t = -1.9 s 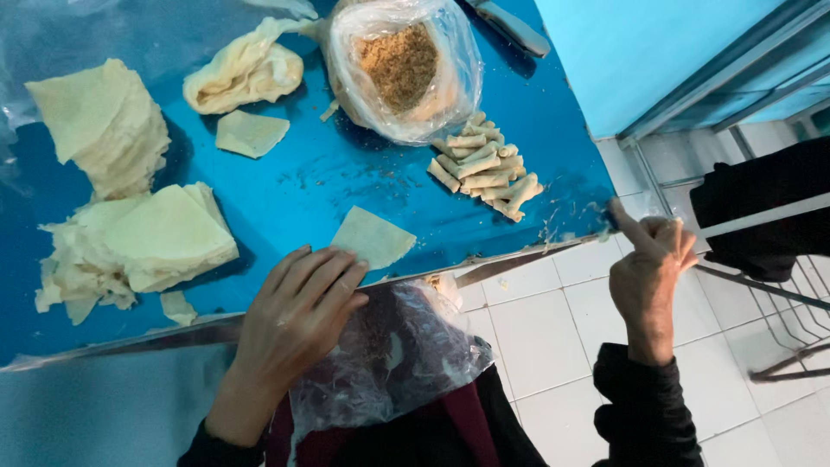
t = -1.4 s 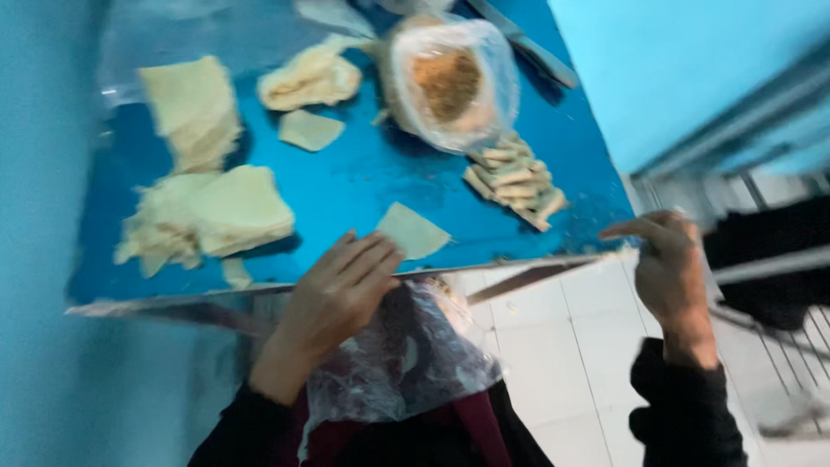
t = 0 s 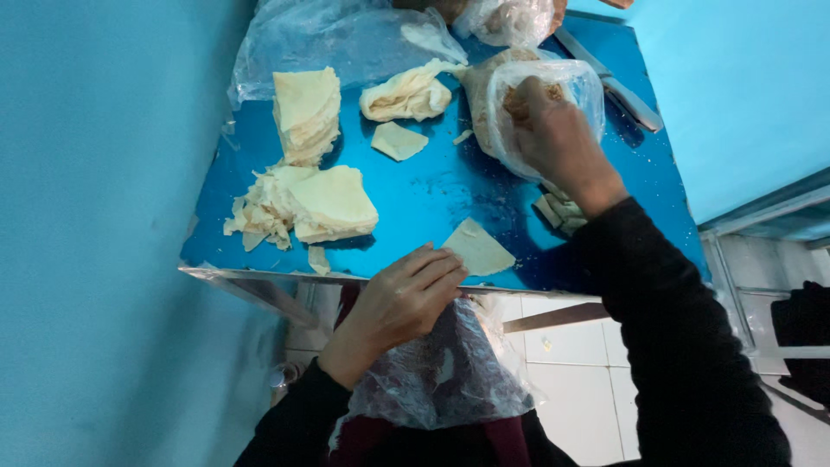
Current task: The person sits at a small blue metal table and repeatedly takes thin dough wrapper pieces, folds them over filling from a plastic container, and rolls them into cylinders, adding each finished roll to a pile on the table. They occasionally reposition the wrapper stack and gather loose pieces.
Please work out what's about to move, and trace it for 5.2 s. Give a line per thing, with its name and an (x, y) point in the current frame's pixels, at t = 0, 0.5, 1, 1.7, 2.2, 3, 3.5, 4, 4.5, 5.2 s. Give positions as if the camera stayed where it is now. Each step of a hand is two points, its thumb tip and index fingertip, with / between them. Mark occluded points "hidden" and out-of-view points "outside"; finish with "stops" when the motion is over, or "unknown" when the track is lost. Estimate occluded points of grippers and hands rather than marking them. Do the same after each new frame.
thin dough wrapper: (479, 249) (474, 248) (460, 246) (474, 247) (472, 243) (468, 239) (468, 240) (466, 254) (463, 239) hidden
left hand: (455, 293)/(461, 272) (443, 259)/(430, 244) (441, 259)/(431, 254) (448, 252)/(449, 247) (455, 270)/(461, 257) (455, 269)/(457, 258) (457, 243)/(453, 226) (448, 277)/(453, 259) (476, 266)/(447, 203) (342, 243)/(327, 211)
right hand: (511, 123)/(519, 97) (538, 107)/(556, 74) (474, 257)/(472, 244) (505, 250)/(501, 214) (497, 260)/(488, 216) (487, 263)/(486, 226) (483, 247)/(477, 203) (489, 258)/(486, 214) (499, 275)/(473, 211) (380, 226)/(367, 171)

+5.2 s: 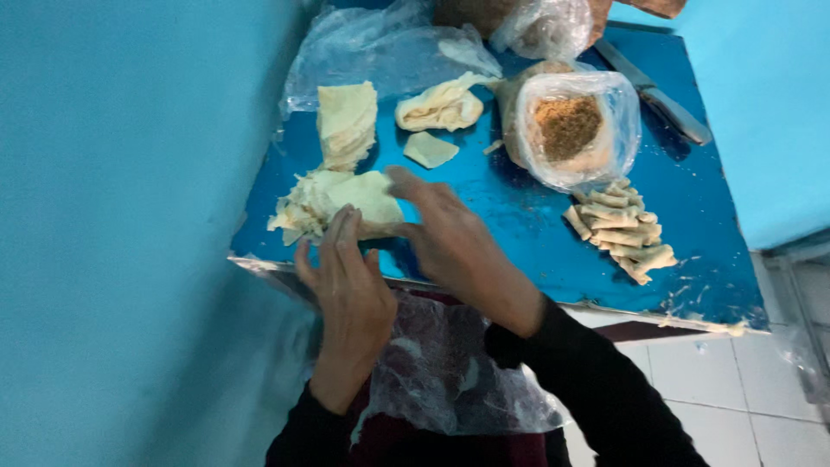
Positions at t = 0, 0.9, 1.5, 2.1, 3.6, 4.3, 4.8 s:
thin dough wrapper: hidden (484, 213) (479, 253) (583, 180) (497, 273) (492, 279) (507, 278)
thin dough wrapper: hidden hidden hidden (426, 214) (415, 233) stops
left hand: (373, 246)/(359, 215) (427, 241)/(425, 211) (469, 257)/(473, 243) (412, 211)/(412, 192) (460, 297)/(473, 283) (456, 299)/(470, 289) (485, 304)/(490, 287)
right hand: (408, 230)/(397, 177) (497, 205)/(510, 160) (510, 248)/(516, 205) (560, 210)/(579, 157) (744, 340)/(713, 297) (697, 375)/(689, 353) (537, 295)/(495, 248)

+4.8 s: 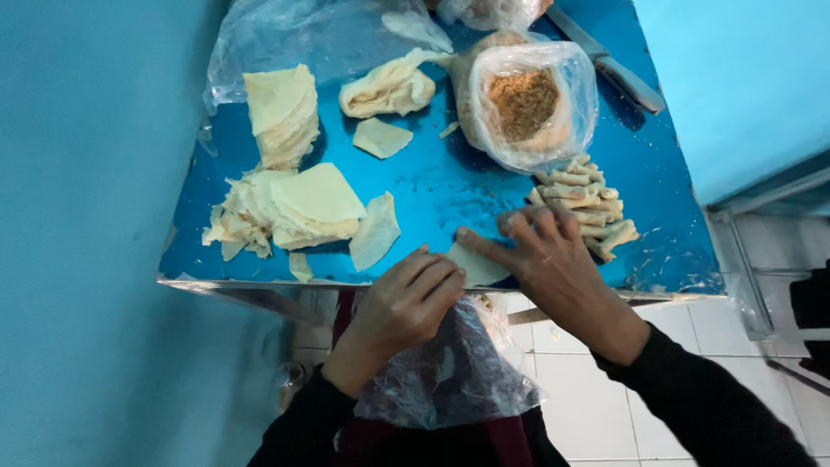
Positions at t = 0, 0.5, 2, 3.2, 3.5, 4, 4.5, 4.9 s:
thin dough wrapper: (476, 263) (486, 255) (454, 263) (483, 252) (484, 251) (477, 249) (475, 254) (475, 243)
left hand: (456, 292)/(460, 274) (461, 286)/(464, 271) (446, 270)/(432, 261) (457, 272)/(465, 254) (461, 280)/(472, 255) (464, 278)/(474, 265) (457, 252)/(465, 245) (459, 267)/(465, 260)
right hand: (507, 276)/(461, 234) (602, 163)/(560, 142) (464, 267)/(469, 233) (518, 252)/(507, 199) (522, 252)/(513, 198) (498, 268)/(492, 212) (482, 255)/(468, 186) (492, 259)/(487, 213)

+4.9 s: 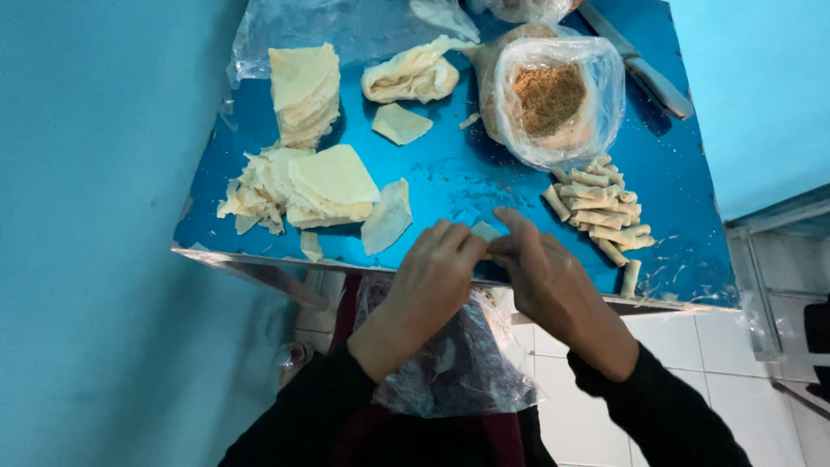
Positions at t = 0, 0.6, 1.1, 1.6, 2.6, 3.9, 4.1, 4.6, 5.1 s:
thin dough wrapper: (485, 239) (481, 236) (484, 255) (478, 240) hidden hidden hidden hidden hidden
thin dough wrapper: (386, 218) (386, 218) (386, 218) (392, 201) (453, 258) (469, 245) (480, 239) (481, 233) (495, 222)
left hand: (467, 261)/(473, 255) (463, 264)/(468, 253) (461, 292)/(464, 259) (423, 247)/(407, 229) (441, 226)/(442, 232) (454, 237)/(450, 225) (467, 278)/(456, 244) (474, 268)/(473, 246) (499, 214)/(486, 200)
right hand: (501, 257)/(501, 209) (495, 249)/(503, 204) (508, 272)/(513, 249) (494, 256)/(502, 192) (481, 270)/(517, 185) (494, 236)/(528, 147) (510, 197)/(524, 123) (487, 282)/(495, 208) (511, 227)/(541, 154)

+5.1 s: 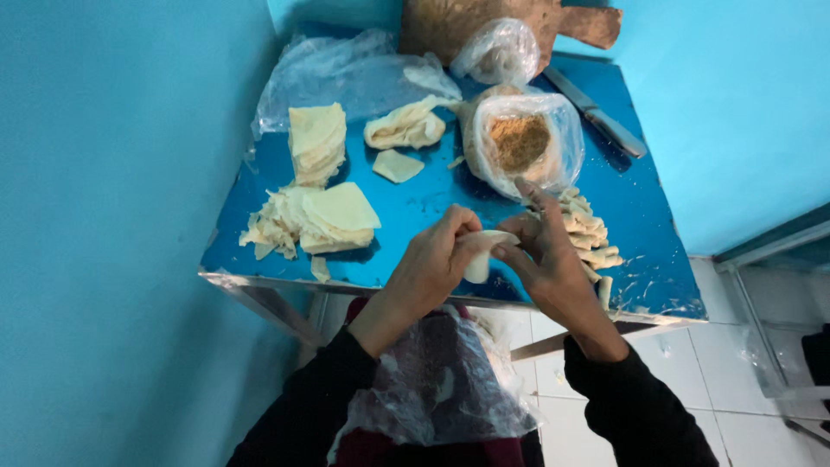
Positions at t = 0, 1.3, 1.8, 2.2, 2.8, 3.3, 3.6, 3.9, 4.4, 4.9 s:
thin dough wrapper: (482, 250) (479, 269) (480, 268) (479, 270) (478, 268) (466, 268) (472, 267) (475, 266) (476, 267) (472, 261)
left hand: (486, 242)/(473, 230) (460, 303)/(462, 280) (463, 303)/(463, 281) (462, 302)/(462, 279) (451, 277)/(435, 264) (444, 276)/(430, 265) (443, 271)/(431, 263) (450, 266)/(445, 259) (456, 279)/(466, 265) (452, 278)/(461, 267)
right hand: (497, 254)/(520, 188) (508, 248)/(477, 227) (567, 206)/(546, 185) (503, 152)/(509, 119) (520, 180)/(534, 152) (495, 277)/(480, 244) (508, 275)/(502, 234) (508, 269)/(505, 231) (497, 270)/(497, 222) (488, 290)/(481, 233)

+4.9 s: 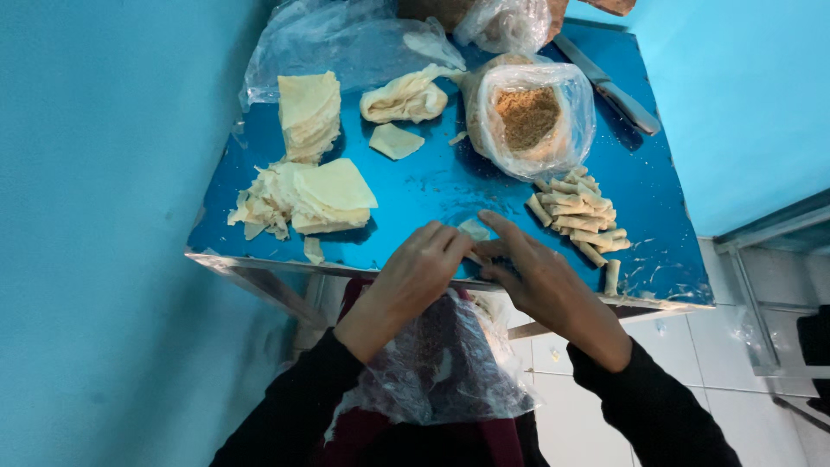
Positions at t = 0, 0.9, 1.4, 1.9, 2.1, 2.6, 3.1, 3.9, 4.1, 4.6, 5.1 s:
thin dough wrapper: (473, 243) (475, 246) (468, 233) (467, 253) (466, 251) (456, 240) hidden hidden hidden hidden hidden
thin dough wrapper: hidden hidden hidden hidden hidden (335, 185) (335, 185) (442, 210) (475, 259) (481, 254) (485, 254)
left hand: (452, 259)/(462, 248) (469, 243)/(462, 242) (444, 256)/(449, 247) (441, 287)/(443, 266) (460, 288)/(450, 241) (411, 252)/(395, 202) (342, 245)/(328, 212) (371, 229)/(363, 204) (466, 250)/(457, 203) (448, 270)/(457, 260) (453, 254)/(464, 244)
right hand: (489, 272)/(483, 213) (484, 247)/(475, 193) (481, 243)/(477, 200) (491, 271)/(485, 239) (505, 290)/(486, 248) (463, 246)/(476, 193) (612, 222)/(629, 166) (463, 193)/(459, 156) (496, 233)/(488, 191) (537, 249)/(499, 212) (485, 277)/(477, 211)

